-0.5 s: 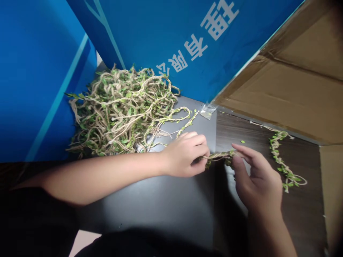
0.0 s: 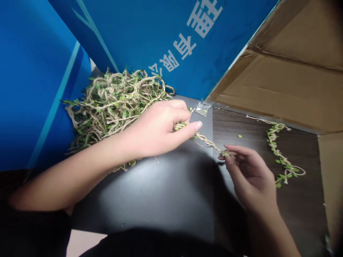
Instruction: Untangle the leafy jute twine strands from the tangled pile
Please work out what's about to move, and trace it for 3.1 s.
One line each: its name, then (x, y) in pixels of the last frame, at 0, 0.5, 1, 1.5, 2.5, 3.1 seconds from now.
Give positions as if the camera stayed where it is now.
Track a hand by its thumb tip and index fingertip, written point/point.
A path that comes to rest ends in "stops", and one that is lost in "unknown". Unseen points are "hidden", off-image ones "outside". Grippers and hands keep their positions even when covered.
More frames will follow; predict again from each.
knotted leafy jute twine strand: (210, 143) (217, 161) (210, 157) (207, 159) stops
left hand: (199, 125)/(180, 134) (217, 164)/(208, 160) (210, 161)/(205, 160) (203, 159)/(202, 161) (201, 160)/(200, 162) (201, 160)/(199, 161)
right hand: (226, 160)/(227, 147) (218, 163)/(219, 152) (213, 165)/(213, 156) (209, 165)/(210, 164) (211, 165)/(213, 166) (212, 165)/(213, 166)

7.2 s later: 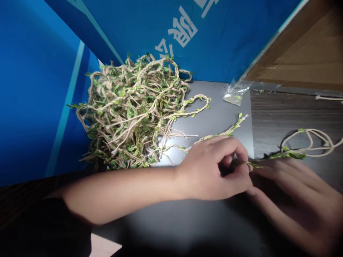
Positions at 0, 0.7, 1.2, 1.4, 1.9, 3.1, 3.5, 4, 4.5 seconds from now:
knotted leafy jute twine strand: (253, 165) (251, 168) (248, 155) (244, 159) (252, 162) (244, 160) (241, 166) (240, 170) (243, 171)
left hand: (243, 169)/(244, 165) (240, 169)/(238, 164) (236, 153)/(246, 139) (237, 153)/(246, 137) (253, 174)/(247, 166) (241, 159)/(238, 166) (235, 159)/(230, 167) (232, 166)/(229, 171) (233, 162)/(230, 169)
right hand: (257, 199)/(260, 186) (249, 175)/(240, 177) (243, 164)/(245, 154) (246, 166)/(237, 166) (255, 161)/(248, 180) (248, 163)/(239, 173) (248, 167)/(247, 169) (244, 171)/(243, 176) (250, 166)/(255, 177)

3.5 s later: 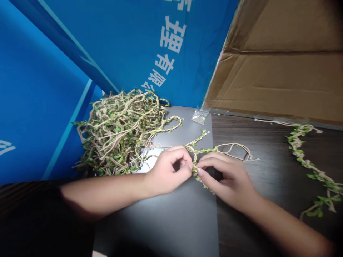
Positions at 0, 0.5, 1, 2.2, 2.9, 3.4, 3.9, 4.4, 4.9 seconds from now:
right hand: (200, 170)/(197, 171) (198, 173)/(196, 177) (201, 170)/(203, 177) (201, 164)/(200, 165) (203, 173)/(205, 170) (206, 166)/(207, 168) (197, 174)/(211, 183) (217, 170)/(203, 166) (197, 168)/(200, 177)

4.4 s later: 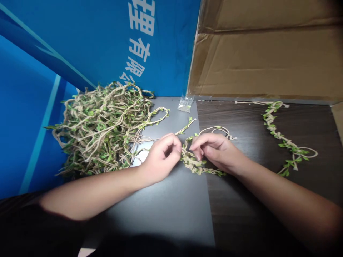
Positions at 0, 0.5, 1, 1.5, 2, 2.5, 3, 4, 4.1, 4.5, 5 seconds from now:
right hand: (202, 152)/(191, 152) (186, 154)/(189, 162) (185, 158)/(188, 163) (188, 158)/(195, 166) (189, 161)/(197, 167) (190, 162)/(199, 169) (193, 160)/(212, 169) (201, 152)/(211, 164) (204, 150)/(214, 162) (185, 162)/(192, 166) (196, 162)/(205, 167)

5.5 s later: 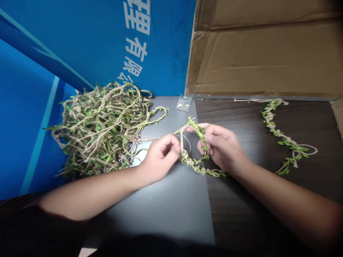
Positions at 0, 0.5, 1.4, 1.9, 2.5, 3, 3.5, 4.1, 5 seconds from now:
knotted leafy jute twine strand: (187, 157) (187, 157) (187, 158) (186, 156) (185, 154) (185, 144) (188, 147) (185, 149) (185, 154)
left hand: (181, 147)/(176, 154) (182, 147)/(178, 153) (180, 149)/(179, 154) (182, 148)/(179, 153) (184, 147)/(180, 151) (175, 143)/(175, 145) (189, 156)/(186, 153) (184, 149)/(180, 153) (180, 152)/(179, 157)
right hand: (204, 135)/(210, 145) (203, 139)/(203, 124) (211, 126)/(213, 111) (191, 147)/(186, 143) (185, 162)/(188, 153) (188, 151)/(188, 152) (191, 151)/(199, 163) (190, 151)/(189, 148) (190, 154)/(190, 156)

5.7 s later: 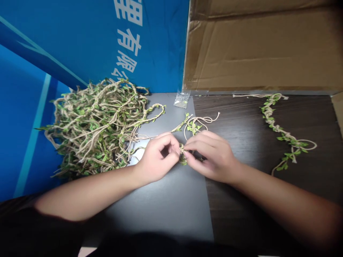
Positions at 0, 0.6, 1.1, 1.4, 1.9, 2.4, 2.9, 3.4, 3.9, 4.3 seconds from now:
knotted leafy jute twine strand: (182, 151) (185, 152) (182, 153) (182, 154) (185, 154) (186, 159) (186, 147) (187, 148) (184, 148) (184, 148)
left hand: (178, 151)/(178, 156) (177, 152)/(178, 156) (178, 151)/(177, 155) (179, 151)/(177, 156) (190, 156)/(182, 151) (182, 149)/(181, 153) (184, 149)/(183, 143) (185, 149)/(183, 153) (181, 147)/(179, 151) (182, 148)/(180, 151)
right hand: (188, 154)/(186, 154) (190, 151)/(190, 154) (188, 154)/(185, 155) (188, 154)/(187, 157) (189, 154)/(188, 156) (184, 163)/(183, 156) (189, 152)/(189, 151) (189, 154)/(190, 154) (190, 152)/(185, 145) (189, 152)/(184, 148)

